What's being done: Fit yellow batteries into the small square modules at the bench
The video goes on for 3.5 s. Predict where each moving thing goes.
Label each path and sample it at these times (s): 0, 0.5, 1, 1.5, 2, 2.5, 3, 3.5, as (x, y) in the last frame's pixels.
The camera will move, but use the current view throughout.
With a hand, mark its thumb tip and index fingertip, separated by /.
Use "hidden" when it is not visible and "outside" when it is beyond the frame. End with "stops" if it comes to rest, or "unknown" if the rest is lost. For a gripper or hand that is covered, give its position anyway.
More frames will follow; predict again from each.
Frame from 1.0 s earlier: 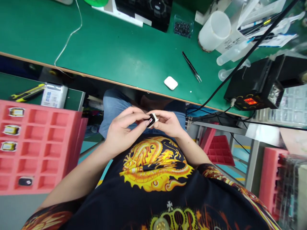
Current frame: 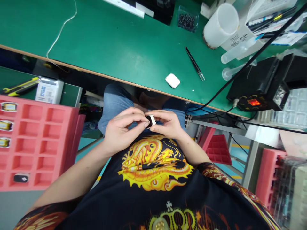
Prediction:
small square watch module with black screen: (151, 121) (148, 121) (148, 122) (147, 122) (146, 123) (146, 123) (146, 120) (143, 123)
left hand: (147, 123)/(149, 123) (145, 122)/(145, 122) (143, 124)/(145, 125) (144, 124)/(144, 126) (143, 125)/(144, 126) (141, 124)/(142, 127) (139, 122)/(138, 125) outside
right hand: (149, 132)/(144, 116) (146, 132)/(142, 117) (145, 133)/(141, 119) (145, 133)/(141, 120) (144, 134)/(140, 120) (145, 130)/(140, 121) (147, 125)/(142, 119) (143, 127)/(139, 120)

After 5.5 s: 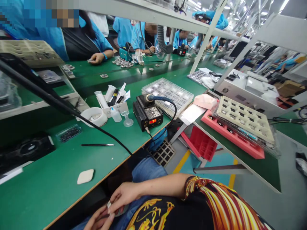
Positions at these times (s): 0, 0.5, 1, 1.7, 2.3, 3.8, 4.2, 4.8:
small square watch module with black screen: (109, 206) (111, 207) (108, 207) (108, 208) (110, 200) stops
right hand: (105, 221)/(109, 211) (106, 214)/(111, 210) (106, 211)/(112, 205) (113, 205)/(116, 205) (116, 201)/(119, 200) (119, 202)/(122, 201) (118, 199)/(121, 199) (118, 196)/(120, 197)

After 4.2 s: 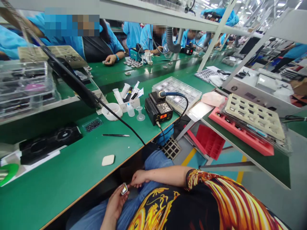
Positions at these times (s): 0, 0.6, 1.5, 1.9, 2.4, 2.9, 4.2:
right hand: (129, 187)/(132, 187) (130, 185)/(131, 186) (129, 186)/(131, 187) (129, 186)/(131, 188) (127, 187)/(130, 188) (126, 189)/(129, 188) (110, 184)/(104, 175)

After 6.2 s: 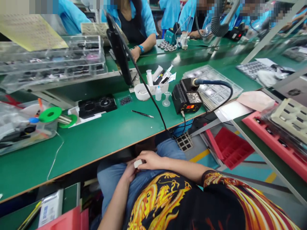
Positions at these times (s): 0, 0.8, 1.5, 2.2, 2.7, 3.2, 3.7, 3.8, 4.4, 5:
small square watch module with black screen: (137, 166) (142, 164) (142, 161) (142, 160) (142, 156) (135, 163) (136, 166) (136, 165) (137, 170) (136, 198)
white square back cover: (138, 164) (142, 163) (141, 160) (141, 158) (142, 154) (136, 160) (137, 164) (137, 163) (136, 169) (135, 199)
left hand: (142, 161)/(142, 160) (142, 160)/(144, 160) (144, 161)/(145, 159) (144, 160)/(143, 155) (146, 157)/(146, 155) (139, 166)/(138, 159) (139, 169)/(139, 163) (139, 169)/(139, 164) (139, 173)/(137, 166) (133, 192)/(133, 191)
right hand: (137, 170)/(135, 164) (141, 167)/(140, 161) (139, 167)/(140, 160) (141, 159)/(143, 157) (143, 156)/(143, 154) (134, 165)/(134, 160) (133, 169)/(134, 164) (133, 170)/(134, 165) (136, 175)/(134, 169) (138, 192)/(134, 197)

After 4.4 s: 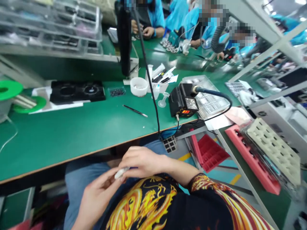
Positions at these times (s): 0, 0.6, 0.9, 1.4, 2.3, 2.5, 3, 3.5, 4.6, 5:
small square watch module with black screen: (121, 174) (118, 209) (118, 179) (117, 167) (101, 171) (97, 173) (103, 167) (103, 167) (103, 163) (104, 164)
white square back cover: (120, 172) (117, 209) hidden hidden hidden hidden hidden hidden hidden hidden
white charging cable: hidden hidden hidden hidden (107, 144) (105, 145) (111, 141) (107, 148) (108, 152) (111, 152)
left hand: (124, 178)/(122, 169) (114, 201)/(113, 198) (120, 179)/(121, 181) (123, 167)/(121, 170) (102, 171)/(107, 171) (97, 174)/(103, 174) (104, 168)/(106, 168) (106, 167)/(108, 169) (104, 162)/(105, 164) (104, 164)/(106, 163)
right hand: (121, 181)/(118, 173) (123, 202)/(117, 208) (124, 170)/(113, 161) (118, 163)/(120, 162) (106, 145)/(113, 142) (103, 146)/(110, 141) (117, 147)/(119, 144) (113, 155)/(113, 154) (128, 164)/(127, 162) (128, 166)/(128, 165)

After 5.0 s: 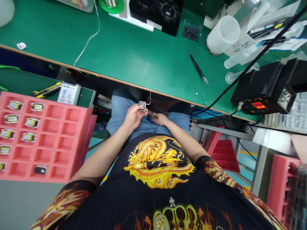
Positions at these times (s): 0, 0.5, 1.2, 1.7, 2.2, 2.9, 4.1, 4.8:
small square watch module with black screen: (142, 106) (141, 107) (143, 108) (145, 110) (144, 110) (149, 112) (151, 117) (151, 114)
left hand: (143, 106)/(143, 107) (141, 107)/(143, 107) (143, 108)/(144, 108) (146, 110)/(147, 111) (146, 109)/(145, 109) (150, 114)/(149, 115) (152, 115)/(151, 114) (154, 114)/(151, 113)
right hand: (152, 120)/(152, 119) (153, 119)/(152, 119) (150, 110)/(148, 102) (150, 110)/(147, 109) (155, 93)/(158, 98) (152, 111)/(153, 111) (147, 120)/(148, 114) (149, 117)/(150, 112)

